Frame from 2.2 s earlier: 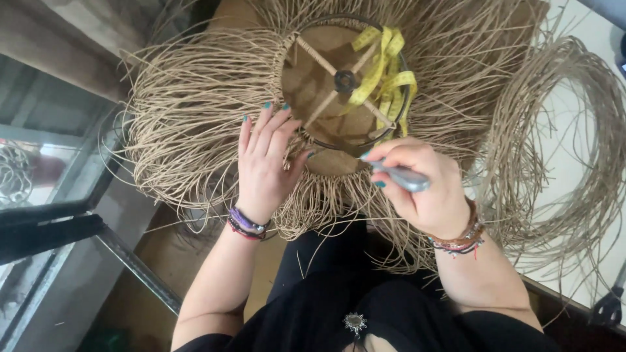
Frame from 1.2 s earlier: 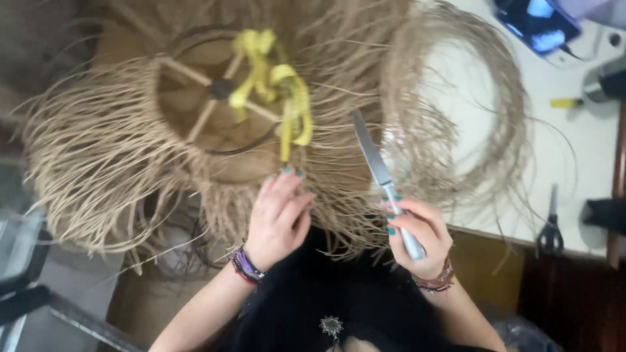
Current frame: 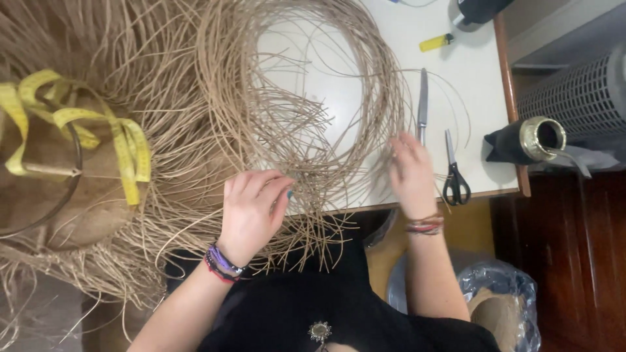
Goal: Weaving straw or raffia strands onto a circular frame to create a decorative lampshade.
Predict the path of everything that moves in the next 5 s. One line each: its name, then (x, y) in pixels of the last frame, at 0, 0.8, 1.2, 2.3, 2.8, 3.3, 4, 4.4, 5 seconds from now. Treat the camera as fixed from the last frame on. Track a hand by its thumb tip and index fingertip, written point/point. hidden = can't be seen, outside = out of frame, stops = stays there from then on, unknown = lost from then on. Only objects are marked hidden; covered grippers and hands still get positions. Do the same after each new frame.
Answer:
tan straw strand: hidden (249, 197) (268, 231) (292, 253) (297, 323) (250, 241) (237, 247) (245, 238) (241, 245)
left hand: (285, 190)/(291, 184) (167, 226)/(206, 220) (191, 197)/(202, 203) (284, 230)/(295, 243) (281, 265)/(292, 257) (195, 221)/(219, 204) (167, 222)/(191, 209) (203, 210)/(224, 211) (208, 216)/(233, 214)
right hand: (396, 163)/(390, 140) (317, 184)/(294, 185) (338, 209)/(332, 213) (299, 275)/(293, 225) (312, 212)/(298, 219) (287, 245)/(281, 248) (261, 257)/(256, 257) (278, 243)/(269, 242) (257, 253)/(255, 254)

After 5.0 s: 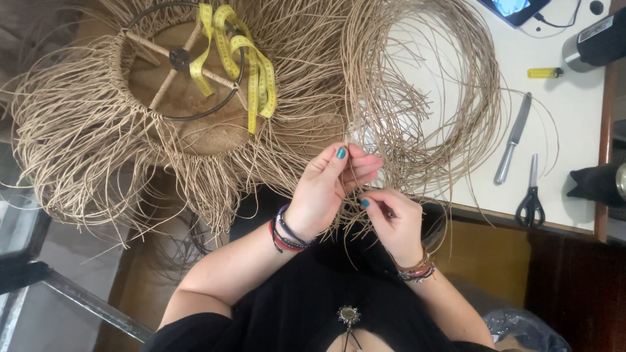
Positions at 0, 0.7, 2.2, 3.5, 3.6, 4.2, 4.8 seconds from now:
tan straw strand: (356, 184) (288, 180) (253, 208) (226, 208) (224, 208) (238, 219) (226, 183)
left hand: (342, 148)/(362, 153) (127, 122)/(145, 120) (222, 228)/(225, 229) (235, 163)/(244, 157) (226, 124)/(234, 115) (176, 61)/(133, 1) (209, 180)/(191, 131)
right hand: (364, 196)/(360, 198) (433, 214)/(421, 216) (296, 190)/(278, 189) (239, 140)/(217, 131) (239, 145)/(244, 140) (242, 130)/(232, 136) (230, 133)/(223, 134)

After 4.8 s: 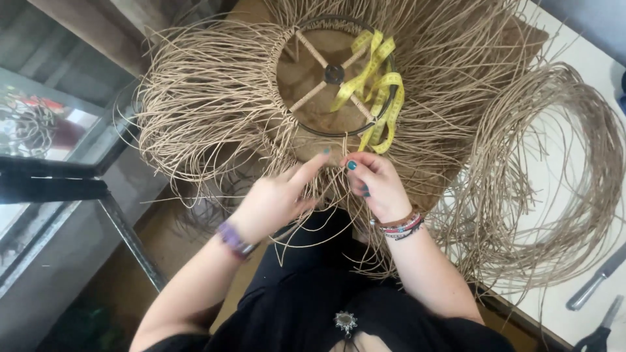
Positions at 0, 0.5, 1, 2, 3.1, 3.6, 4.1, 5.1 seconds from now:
tan straw strand: (328, 210) (349, 146) (339, 134) (330, 154) (296, 186) hidden hidden hidden
tan straw strand: hidden hidden hidden hidden hidden (461, 205) (490, 201) (495, 222)
left hand: (316, 203)/(326, 156) (343, 122)/(347, 119) (322, 88)/(328, 92) (337, 140)/(342, 136) (288, 187)/(271, 163) (449, 239)/(458, 234) (495, 194)/(495, 196) (473, 207)/(482, 202)
right hand: (349, 163)/(342, 162) (353, 152)/(354, 156) (349, 165)/(353, 171) (351, 144)/(344, 127) (396, 210)/(397, 190) (464, 202)/(468, 205) (486, 207)/(486, 203) (533, 237)/(518, 238)

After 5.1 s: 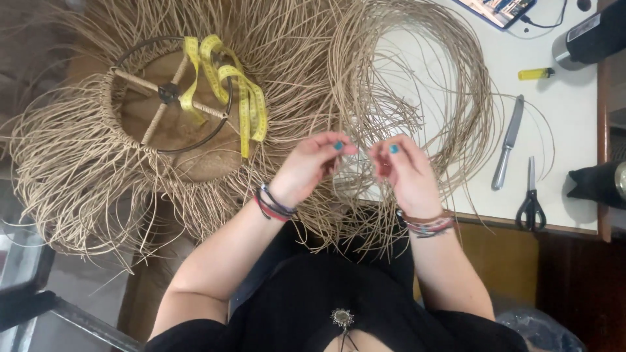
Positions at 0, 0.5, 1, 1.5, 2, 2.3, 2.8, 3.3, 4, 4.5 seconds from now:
tan straw strand: (362, 150) (362, 137) (394, 157) (392, 175) (417, 180) (379, 298) (365, 274) (389, 280) (374, 293) (359, 284)
left hand: (341, 145)/(349, 138) (356, 140)/(373, 127) (337, 96)/(347, 97) (374, 155)/(386, 152) (356, 146)/(367, 156) (380, 205)/(391, 226) (380, 199)/(387, 185) (390, 219)/(391, 241) (364, 168)/(394, 168) (339, 176)/(373, 190)
right hand: (391, 146)/(382, 153) (371, 135)/(365, 146) (453, 201)/(440, 204) (406, 178)/(399, 179) (469, 199)/(463, 203) (391, 173)/(383, 172) (382, 171)/(379, 170) (377, 177)/(370, 182) (406, 201)/(394, 200) (362, 211)/(356, 204)

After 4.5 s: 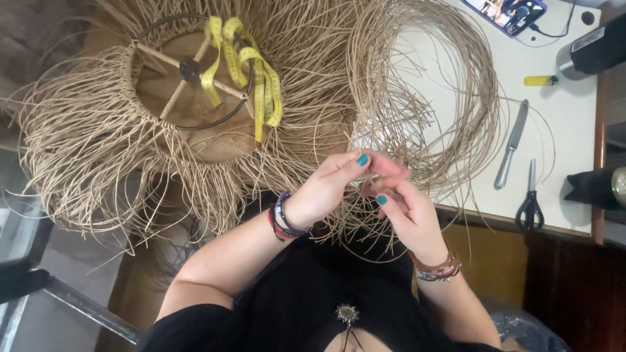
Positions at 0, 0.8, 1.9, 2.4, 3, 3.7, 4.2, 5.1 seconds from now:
tan straw strand: (377, 261) (339, 176) (319, 183) (244, 214) (197, 197) (234, 209) (221, 206) (227, 190)
left hand: (365, 153)/(396, 169) (286, 119)/(305, 144) (252, 201)/(260, 201) (207, 251)/(198, 241) (210, 120)/(207, 112) (237, 104)/(242, 101) (216, 58)/(183, 11) (191, 241)/(180, 197)
right hand: (379, 194)/(373, 187) (379, 192)/(369, 194) (377, 177)/(369, 175) (303, 176)/(291, 178) (220, 108)/(214, 103) (255, 127)/(254, 128) (251, 137)/(246, 137) (240, 137)/(235, 142)

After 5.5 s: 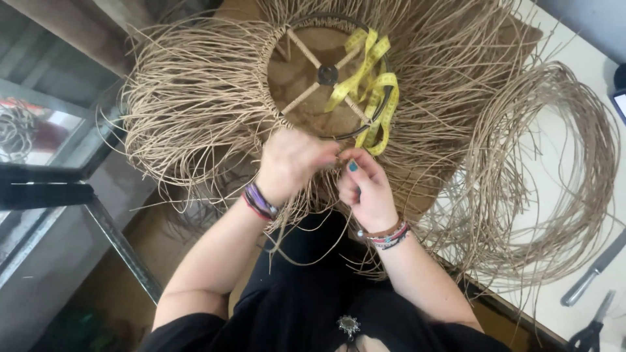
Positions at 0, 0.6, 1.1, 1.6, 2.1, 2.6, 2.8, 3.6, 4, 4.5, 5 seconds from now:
tan straw strand: (328, 220) (333, 144) (320, 187) (321, 195) (305, 197) (297, 209) (297, 209) hidden hidden hidden hidden
tan straw strand: hidden hidden hidden hidden hidden hidden hidden (502, 218) (476, 262) (496, 247) (522, 229)
left hand: (333, 159)/(338, 145) (317, 90)/(322, 99) (317, 183)/(314, 184) (325, 145)/(337, 140) (293, 126)/(308, 119) (243, 206)/(245, 202) (255, 223)/(242, 203) (487, 231)/(504, 216) (479, 159)/(502, 154) (466, 181)/(484, 182) (512, 226)/(535, 217)
right hand: (350, 164)/(342, 158) (341, 166)/(339, 168) (333, 175)/(319, 168) (324, 204)/(325, 201) (345, 166)/(339, 134) (342, 173)/(339, 136) (351, 197)/(353, 159) (499, 218)/(501, 216) (528, 308)/(512, 306) (556, 280)/(531, 286) (540, 221)/(511, 220)

